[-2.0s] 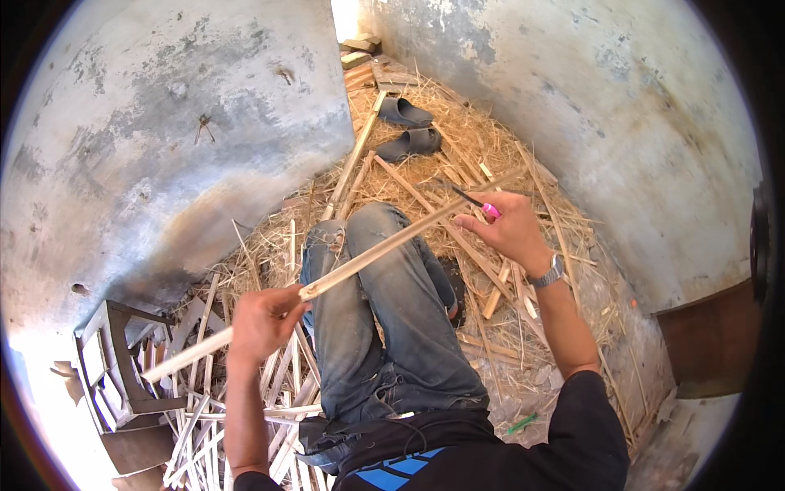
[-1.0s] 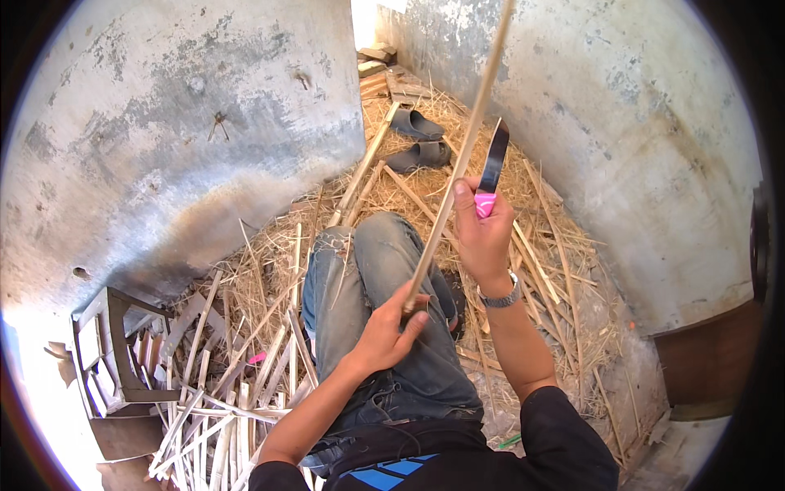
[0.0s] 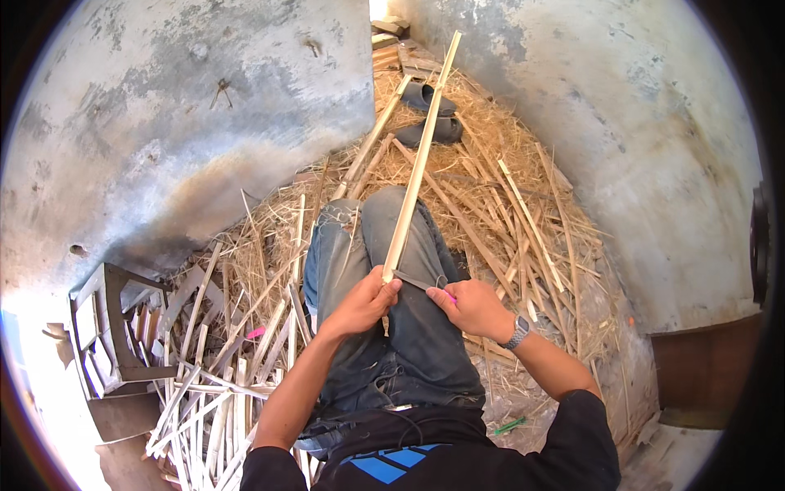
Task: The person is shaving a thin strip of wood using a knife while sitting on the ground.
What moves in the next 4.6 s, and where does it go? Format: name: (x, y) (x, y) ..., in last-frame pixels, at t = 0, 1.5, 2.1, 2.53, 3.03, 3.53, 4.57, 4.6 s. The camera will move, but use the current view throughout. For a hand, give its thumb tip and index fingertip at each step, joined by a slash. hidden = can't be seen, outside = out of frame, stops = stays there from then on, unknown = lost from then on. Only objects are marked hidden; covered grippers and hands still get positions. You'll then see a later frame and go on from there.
long thin bamboo strip: (418, 169) (431, 181) (423, 203) (415, 226) (415, 229) (432, 182) (422, 187) (421, 187)
knife with pink handle: (427, 287) (399, 284) (432, 217) (464, 186) (550, 154) (430, 267) stops
left hand: (398, 279)/(399, 284) (390, 293)/(392, 305) (350, 319)/(346, 329) (308, 357)/(304, 371) (300, 370)/(296, 384) (390, 302)/(393, 316) (386, 308)/(382, 322) (384, 311)/(380, 325)
right hand: (430, 295)/(453, 307) (411, 276)/(437, 290) (426, 223)/(450, 244) (454, 191)/(475, 212) (550, 141)/(543, 173) (429, 272)/(452, 287) (433, 268)/(460, 275) (432, 267)/(459, 274)

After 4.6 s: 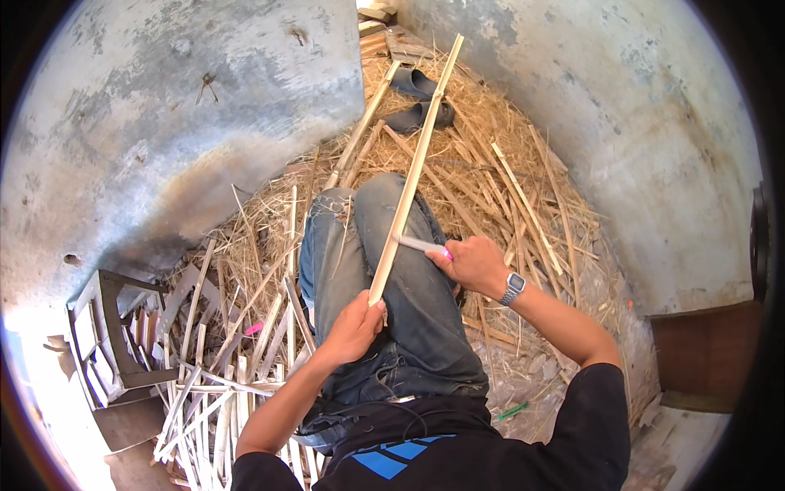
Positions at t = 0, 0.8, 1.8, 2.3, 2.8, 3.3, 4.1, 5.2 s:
long thin bamboo strip: (415, 173) (421, 222) (386, 221) (406, 215) (390, 217) (399, 231) (410, 229) (406, 224)
knife with pink handle: (428, 248) hidden (444, 188) (452, 225) (439, 204) (453, 219) (503, 172) (466, 192)
left hand: (382, 302)/(378, 316) (335, 375)/(339, 386) (312, 379)/(311, 389) (310, 365)/(314, 384) (300, 368)/(297, 387) (294, 386)/(292, 405) (294, 381)/(290, 403) (297, 379)/(293, 400)
right hand: (429, 255)/(457, 260) (491, 167)/(503, 202) (452, 199)/(467, 218) (447, 226)/(465, 246) (440, 213)/(463, 223) (455, 223)/(476, 237) (505, 176)/(490, 204) (447, 186)/(442, 183)

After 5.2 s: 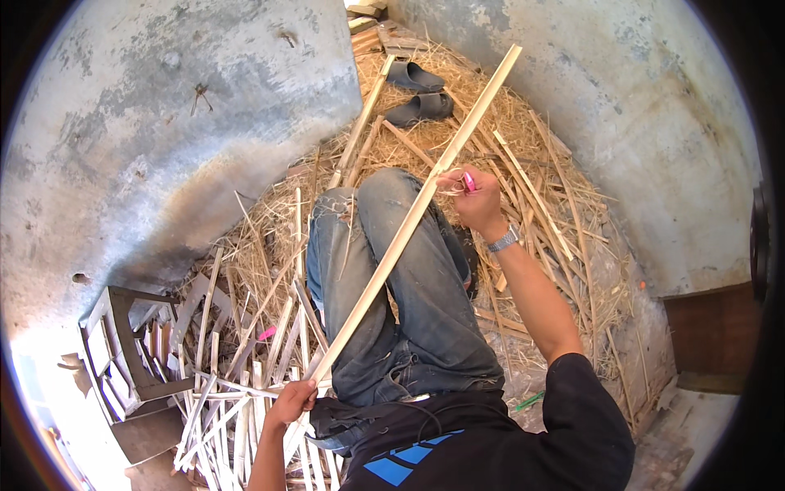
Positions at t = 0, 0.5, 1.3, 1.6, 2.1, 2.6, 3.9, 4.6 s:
long thin bamboo strip: (412, 218) (414, 216) (421, 186) (403, 217) (402, 228) (403, 222) (407, 211) (409, 203)
knife with pink handle: (470, 182) (508, 157) (443, 220) (447, 200) (494, 191) (507, 194) (459, 181) (434, 217)
left hand: (311, 382)/(308, 402) (316, 375)/(314, 398) (365, 316)/(362, 344) (330, 367)/(331, 391) (306, 390)/(307, 410) (310, 385)/(308, 408) (308, 366)/(304, 384) (328, 350)/(326, 369)
right hand: (450, 177)/(445, 174) (500, 158)/(496, 174) (446, 232)/(470, 245) (455, 202)/(476, 220) (484, 187)/(494, 189) (518, 198)/(521, 202) (470, 187)/(478, 204) (450, 216)/(463, 232)

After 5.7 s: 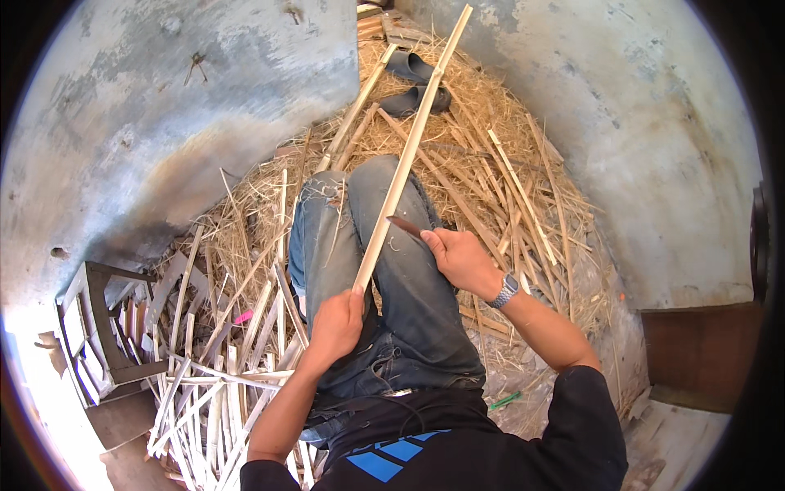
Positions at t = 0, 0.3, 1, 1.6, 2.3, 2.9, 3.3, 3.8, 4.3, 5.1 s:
long thin bamboo strip: (408, 155) (419, 136) (413, 143) (404, 151) (408, 189) (408, 187) (424, 152) (424, 175) (425, 164) (431, 166)
knife with pink handle: (411, 228) (408, 252) (400, 277) (402, 282) (441, 140) (416, 192) (395, 250) (400, 249) (402, 246) (397, 252)
left hand: (357, 288)/(356, 313) (368, 268)/(366, 294) (384, 272)/(377, 291) (393, 287)/(386, 295) (319, 329)/(312, 352) (343, 312)/(337, 337) (371, 259)/(368, 282) (356, 264)/(383, 286) (370, 262)/(389, 289) (375, 273)/(390, 300)
right hand: (425, 235)/(437, 252) (425, 249)/(439, 265) (419, 277)/(433, 289) (420, 287)/(435, 299) (446, 142)/(458, 166) (424, 192)/(434, 214) (411, 248)/(424, 264) (408, 251)/(419, 265) (412, 252)/(421, 272) (395, 267)/(400, 274)

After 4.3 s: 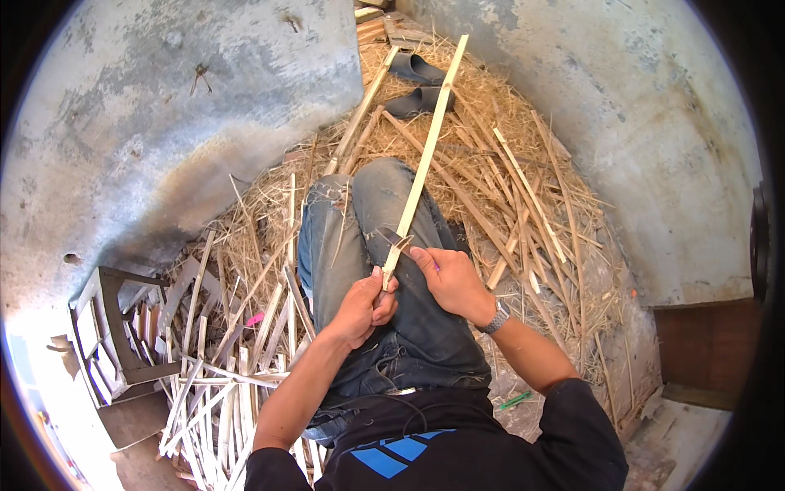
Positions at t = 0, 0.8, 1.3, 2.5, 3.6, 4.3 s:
long thin bamboo strip: (424, 164) (431, 166) (436, 180) (436, 169) (434, 177) (444, 173)
knife with pink handle: (405, 245) (400, 252) (435, 221) (410, 285) (389, 270) (401, 266)
left hand: (374, 262)/(393, 289) (378, 273)/(394, 299) (360, 296)/(374, 320) (384, 285)/(399, 305) (376, 287)/(377, 300) (380, 281)/(393, 307)
right hand: (414, 252)/(424, 272) (398, 267)/(403, 274) (426, 219)/(445, 240) (427, 282)/(442, 297) (416, 258)/(416, 267) (398, 284)/(406, 279)

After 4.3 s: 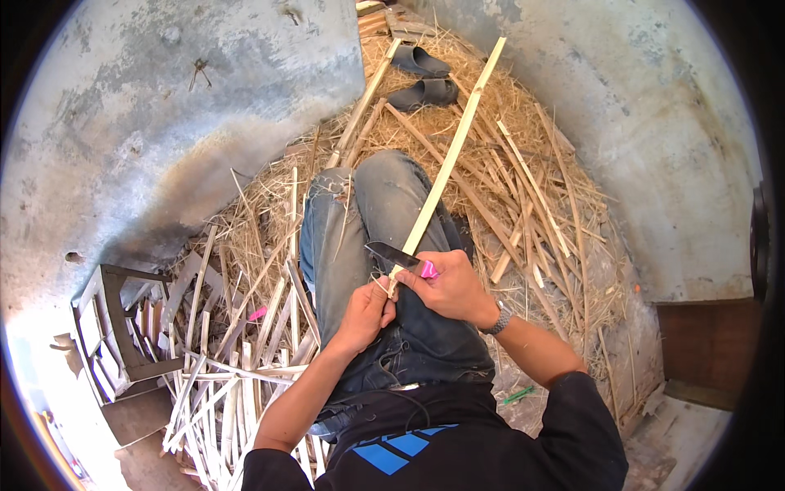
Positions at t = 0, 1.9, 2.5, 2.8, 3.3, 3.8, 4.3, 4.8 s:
long thin bamboo strip: (448, 166) (433, 169) (428, 145) (433, 146) (428, 168) (414, 198) (426, 180) (427, 182)
knife with pink handle: (405, 260) (415, 260) (415, 282) (425, 251) (421, 205) (466, 144) (459, 173) (436, 224)
left hand: (383, 275)/(396, 301) (365, 302)/(367, 314) (385, 282)/(390, 300) (380, 281)/(384, 300) (356, 309)/(358, 324) (295, 354)/(296, 363) (316, 327)/(316, 321) (323, 325)/(320, 320)
right hand: (402, 278)/(410, 273) (431, 266)/(450, 284) (428, 287)/(451, 306) (424, 263)/(445, 284) (408, 223)/(442, 235) (450, 158)/(473, 184) (458, 179)/(469, 202) (441, 226)/(459, 250)

